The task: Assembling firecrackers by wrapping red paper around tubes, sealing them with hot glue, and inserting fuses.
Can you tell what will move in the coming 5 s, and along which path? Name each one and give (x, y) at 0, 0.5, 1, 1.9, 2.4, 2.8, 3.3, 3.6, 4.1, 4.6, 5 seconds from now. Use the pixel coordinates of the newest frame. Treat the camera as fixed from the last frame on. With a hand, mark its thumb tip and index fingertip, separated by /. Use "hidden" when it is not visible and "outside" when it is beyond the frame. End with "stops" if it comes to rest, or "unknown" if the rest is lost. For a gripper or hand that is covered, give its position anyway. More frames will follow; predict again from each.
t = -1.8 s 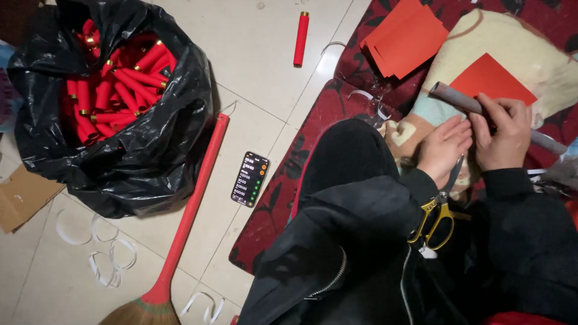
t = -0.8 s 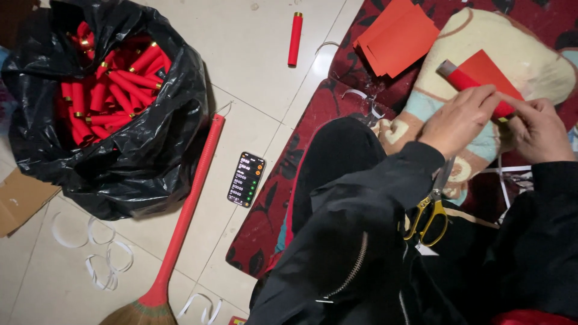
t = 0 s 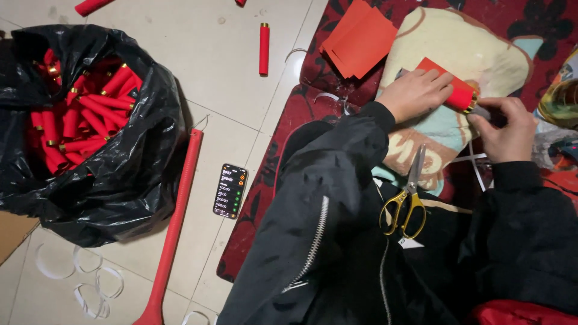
gray rolling tube: (465, 101) (467, 103) (463, 103) (464, 107) (458, 110) (461, 109) (462, 110) (463, 113) (463, 113) (468, 108) (462, 110)
red paper wrapper with gold edge: (450, 86) (453, 89) (454, 91) (455, 95) (444, 97) (449, 95) (448, 97) (448, 98) (448, 98) (456, 97) (442, 95)
left hand: (433, 89)/(441, 89) (437, 91)/(439, 92) (444, 92)/(442, 94) (442, 95)/(438, 96) (418, 103)/(424, 97) (428, 102)/(431, 96) (421, 107)/(431, 97) (421, 108)/(433, 98) (422, 108)/(432, 100) (429, 108)/(442, 94) (407, 102)/(419, 86)
right hand: (472, 116)/(481, 102) (471, 115)/(479, 102) (468, 118)/(480, 104) (470, 120)/(481, 106) (464, 119)/(476, 108) (473, 124)/(482, 110) (470, 123)/(483, 110) (473, 127)/(486, 112) (471, 126)/(486, 115) (454, 115)/(467, 100) (448, 117)/(462, 102)

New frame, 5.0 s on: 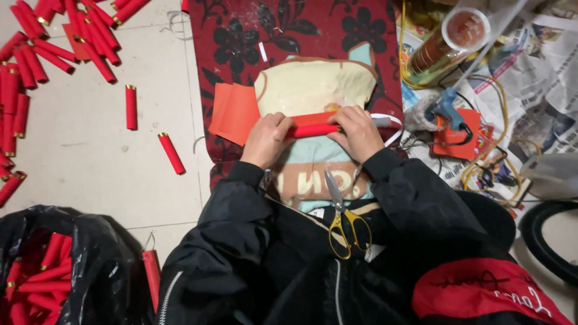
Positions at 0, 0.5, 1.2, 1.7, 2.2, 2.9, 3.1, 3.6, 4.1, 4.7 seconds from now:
gray rolling tube: (334, 127) (332, 123) (334, 120) (333, 117) (327, 115) (323, 116) (326, 116) (329, 115) (332, 110) (325, 112)
red paper wrapper with gold edge: (312, 125) (310, 122) (309, 121) (309, 117) (308, 116) (300, 117) (306, 116) (308, 117) stops
blue hot glue gun: (446, 108) (446, 108) (446, 108) (445, 103) (362, 97) (327, 107) (355, 107) (366, 107) (454, 100) (441, 108)
left hand: (293, 141)/(292, 127) (294, 137)/(292, 125) (320, 149)/(321, 124) (316, 145)/(317, 119) (321, 146)/(312, 117) (312, 150)/(312, 119) (313, 150)/(312, 117) (315, 149)/(314, 118) (323, 132)/(314, 105) (313, 127)/(310, 107)
right hand: (329, 137)/(329, 122) (328, 130)/(331, 120) (330, 127)/(332, 118) (435, 116)/(457, 111) (364, 108)/(365, 100) (332, 121)/(332, 102) (361, 117)/(363, 101) (371, 116)/(377, 103) (447, 115)/(467, 111) (315, 118)/(315, 108)

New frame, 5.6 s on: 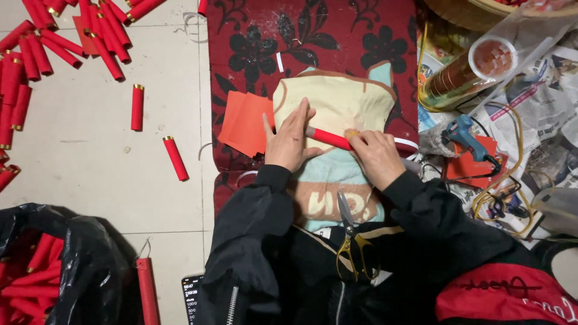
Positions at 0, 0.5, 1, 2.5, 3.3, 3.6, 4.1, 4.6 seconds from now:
gray rolling tube: (352, 144) (400, 176) (337, 120) (497, 100) (301, 189) (326, 215) (344, 219) (339, 217)
red paper wrapper with gold edge: (334, 140) (383, 171) (334, 149) (422, 109) (270, 147) (175, 110) (185, 140) (195, 169)
left hand: (320, 154)/(302, 100) (323, 145)/(325, 116) (330, 147)/(341, 141) (291, 172)/(293, 152) (269, 121)/(279, 150) (145, 106)/(178, 111) (198, 120)/(201, 117) (324, 162)/(334, 153)
right hand: (348, 152)/(351, 142) (397, 179)/(396, 170) (352, 134)/(360, 110) (515, 98)/(502, 87) (307, 198)/(298, 211) (338, 240)/(328, 251) (359, 230)/(340, 251) (351, 230)/(334, 233)

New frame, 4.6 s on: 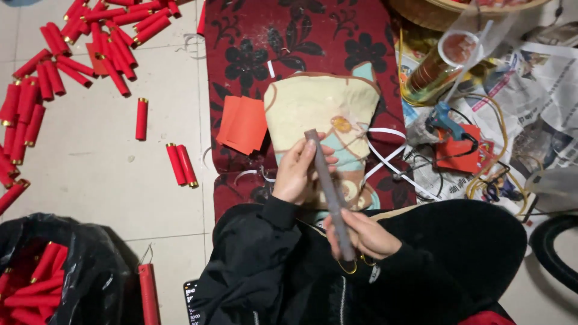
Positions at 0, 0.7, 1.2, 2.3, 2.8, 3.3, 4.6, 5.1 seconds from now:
gray rolling tube: (330, 195) (302, 189) (320, 192) (308, 196) (303, 195) (302, 198) (299, 191) (297, 186)
gold-handled scissors: (350, 244) (344, 222) (339, 156) (339, 159) (338, 156) (334, 146) (320, 133) (323, 134)
left hand: (312, 142)/(321, 136) (296, 136)/(308, 129) (343, 168)/(331, 161) (311, 152)/(321, 145) (307, 148)/(319, 148) (305, 148)/(313, 136) (291, 139)/(299, 125) (291, 135)/(300, 120)
right hand: (342, 208)/(327, 213) (346, 225)/(353, 222) (346, 162)/(341, 163) (322, 152)/(316, 123) (318, 146)/(310, 128) (314, 135)/(307, 127) (303, 121)/(296, 111) (302, 121)/(295, 112)

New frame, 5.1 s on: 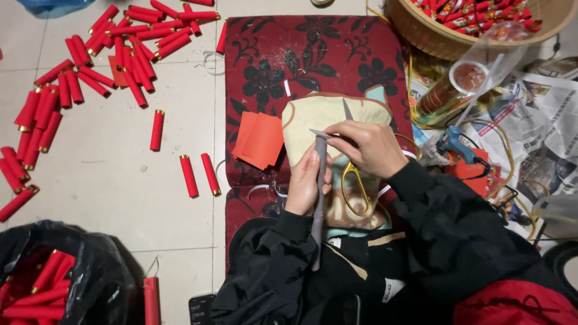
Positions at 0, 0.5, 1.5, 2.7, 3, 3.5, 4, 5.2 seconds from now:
left hand: (314, 154)/(323, 139) (315, 153)/(325, 143) (314, 153)/(328, 143) (310, 151)/(325, 152) (307, 149)/(327, 155) (310, 147)/(329, 165) (311, 150)/(325, 153) (311, 144)/(333, 153)
right hand: (330, 141)/(322, 133) (328, 144)/(320, 134) (323, 145)/(318, 136) (325, 152)/(316, 135) (322, 150)/(314, 134) (321, 150)/(316, 136) (324, 154)/(318, 134) (334, 141)/(327, 132)

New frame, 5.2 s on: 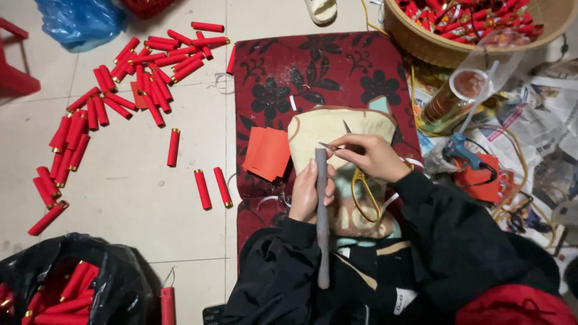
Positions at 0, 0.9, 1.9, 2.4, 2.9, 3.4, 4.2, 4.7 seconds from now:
gray rolling tube: (322, 218) (323, 217) (313, 215) (312, 218) (310, 223) (310, 220) (313, 212) (308, 213)
gold-handled scissors: (358, 164) (355, 171) (338, 169) (336, 168) (336, 168) (338, 167) (341, 167) (334, 159)
left hand: (314, 157)/(336, 165) (312, 162)/(325, 156) (295, 158)/(316, 164) (295, 159)/(315, 168) (294, 157)/(314, 170) (298, 158)/(316, 169) (295, 157)/(309, 157) (295, 158)/(311, 161)
right hand: (335, 153)/(329, 145) (330, 161)/(321, 148) (314, 158)/(305, 141) (312, 158)/(305, 145) (311, 158)/(301, 147) (315, 155)/(306, 145) (317, 155)/(303, 135) (313, 143)/(304, 136)

